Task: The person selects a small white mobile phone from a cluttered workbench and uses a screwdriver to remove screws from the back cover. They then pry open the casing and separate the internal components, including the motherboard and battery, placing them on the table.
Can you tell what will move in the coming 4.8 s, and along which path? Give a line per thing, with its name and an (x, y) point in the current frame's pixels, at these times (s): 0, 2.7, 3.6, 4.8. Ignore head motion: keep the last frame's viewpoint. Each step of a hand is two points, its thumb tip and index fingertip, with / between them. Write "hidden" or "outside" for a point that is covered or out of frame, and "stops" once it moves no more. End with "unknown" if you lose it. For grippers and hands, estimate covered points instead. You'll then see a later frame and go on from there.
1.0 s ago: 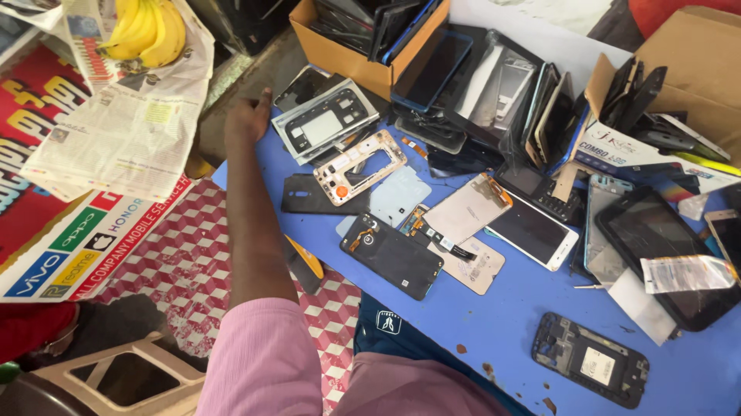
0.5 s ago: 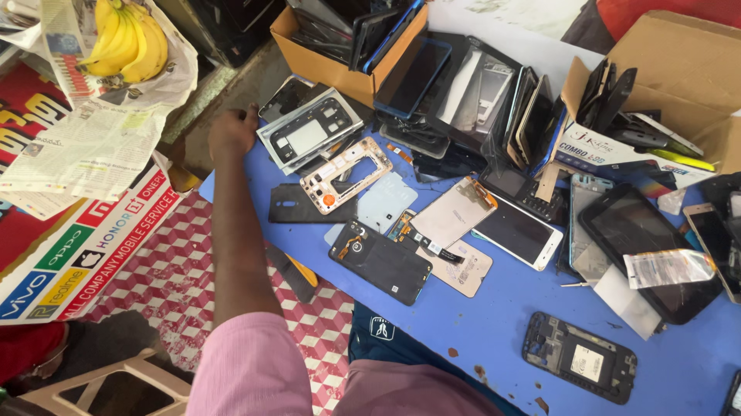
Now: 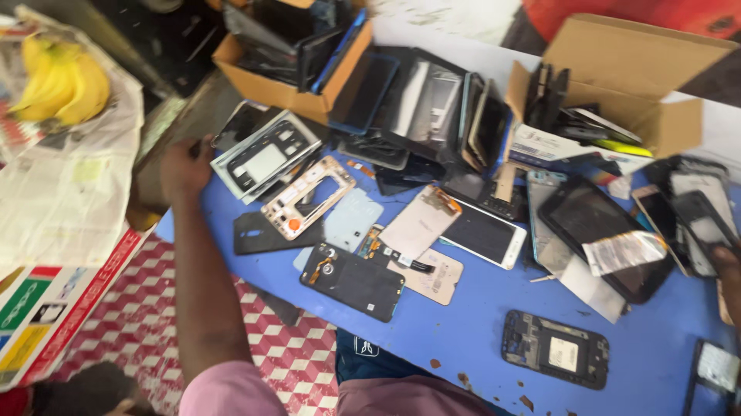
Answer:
black phone midframe with white backing panel: (265, 156) (306, 159) (321, 176) (332, 176)
black-framed tablet touch glass: (424, 102) (424, 102) (424, 102) (400, 59)
left hand: (211, 133)/(202, 145) (302, 199)/(279, 150) (346, 204)/(333, 158) (360, 88)/(368, 69)

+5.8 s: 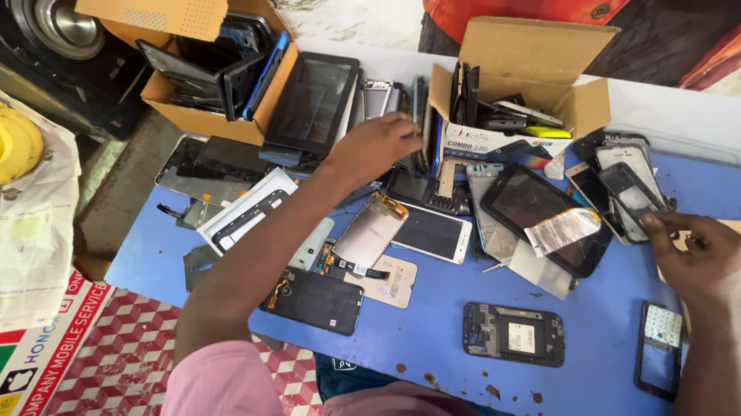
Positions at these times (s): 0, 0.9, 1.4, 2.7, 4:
left hand: (395, 150)/(418, 144) (374, 174)/(383, 125) (371, 154)/(388, 114) (373, 164)/(397, 130) (483, 139)/(504, 84)

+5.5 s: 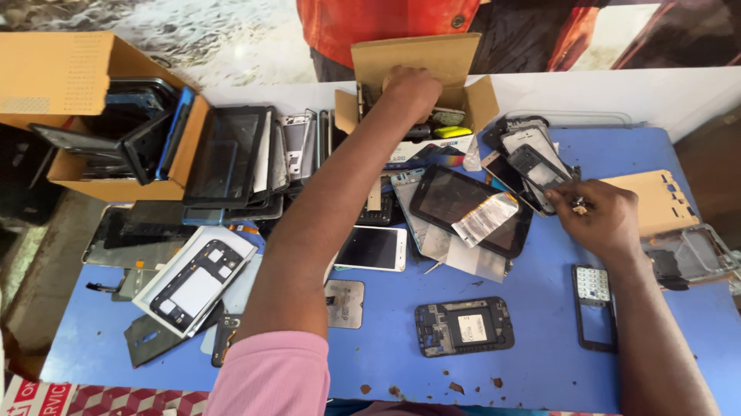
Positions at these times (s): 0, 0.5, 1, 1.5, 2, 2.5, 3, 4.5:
small white mobile phone: (447, 113) (444, 109) (435, 87) (454, 123) (472, 249) (442, 257) (427, 289) (416, 290)
small screwdriver: (578, 205) (577, 201) (573, 203) (559, 206) hidden hidden hidden (469, 288)
left hand: (411, 109)/(425, 101) (420, 107)/(423, 93) (419, 84)/(423, 73) (422, 129)/(441, 131) (447, 253)/(465, 250) (424, 286)/(430, 262) (417, 293)/(425, 286) (403, 288)/(414, 286)
right hand: (549, 192)/(558, 188) (550, 191)/(559, 187) (545, 192)/(552, 188) (539, 198)/(551, 185) (508, 276)/(480, 239) (459, 292)/(451, 272) (443, 315)/(436, 289) (450, 313)/(436, 287)

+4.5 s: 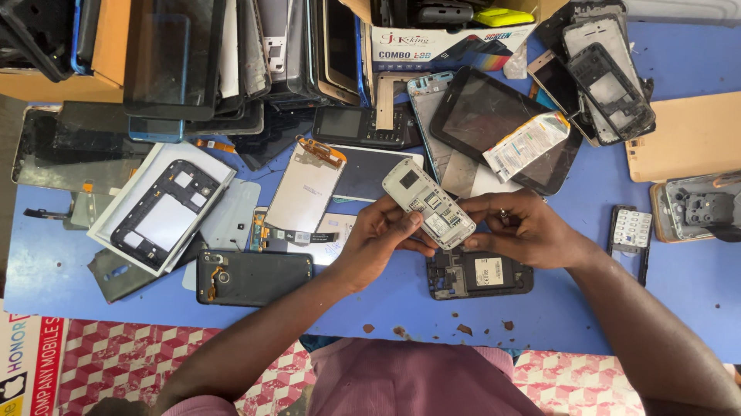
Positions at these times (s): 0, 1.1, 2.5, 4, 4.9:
small white mobile phone: (427, 203) (437, 229) (422, 252) (418, 245) (416, 245)
small screwdriver: (500, 216) (523, 232) (522, 219) (461, 214) (446, 237)
left hand: (415, 215)/(428, 208) (433, 247)/(426, 182) (415, 274)/(426, 230) (414, 276)/(434, 243) (415, 274)/(432, 241)
right hand: (471, 245)/(456, 210) (528, 261)/(489, 229) (510, 237)/(506, 222) (458, 236)/(457, 189) (449, 251)/(467, 231)

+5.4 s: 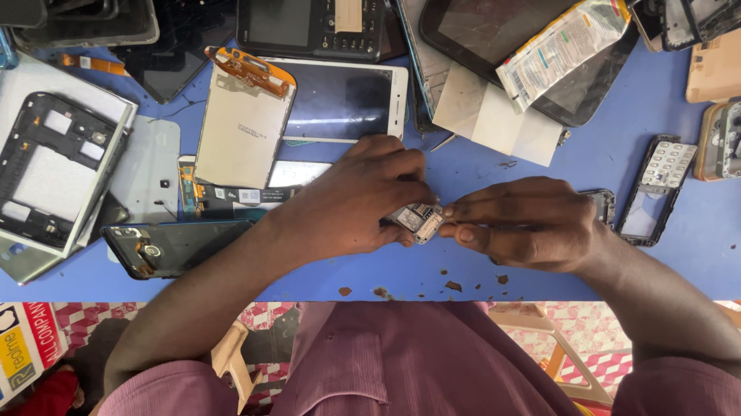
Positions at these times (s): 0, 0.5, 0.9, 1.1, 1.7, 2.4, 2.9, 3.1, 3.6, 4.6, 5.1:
small screwdriver: (454, 222) (457, 216) (459, 221) (460, 225) (482, 217) (450, 220) (474, 219) (466, 219) (454, 217) (462, 218) (466, 216)
right hand: (456, 241)/(475, 233) (464, 230)/(492, 238) (465, 246)/(472, 257) (462, 252)/(476, 239) (455, 227)/(484, 222) (460, 251)/(483, 257) (458, 236)/(482, 236) (466, 226)/(486, 225) (488, 226)/(499, 238) (484, 215)/(499, 233) (469, 217)/(493, 226)

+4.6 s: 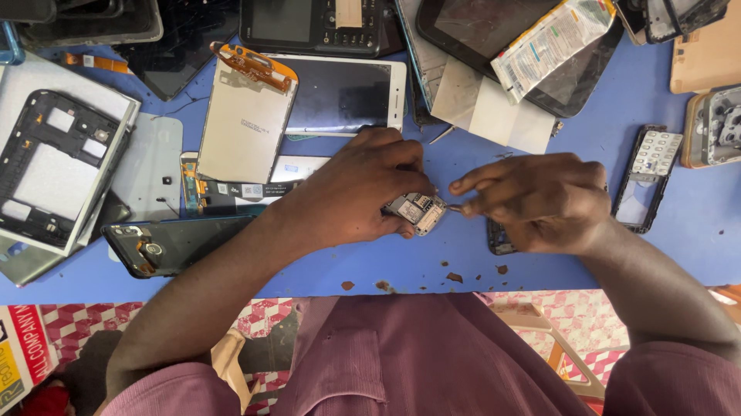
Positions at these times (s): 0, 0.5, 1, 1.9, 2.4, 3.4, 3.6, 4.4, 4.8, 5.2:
right hand: (481, 205)/(497, 222) (467, 206)/(491, 214) (478, 201)/(487, 212) (464, 217)/(493, 220) (483, 223)/(494, 232) (502, 225)/(508, 207) (498, 220)/(487, 200) (489, 224)/(453, 192) (485, 215)/(438, 181) (457, 207)/(436, 177)

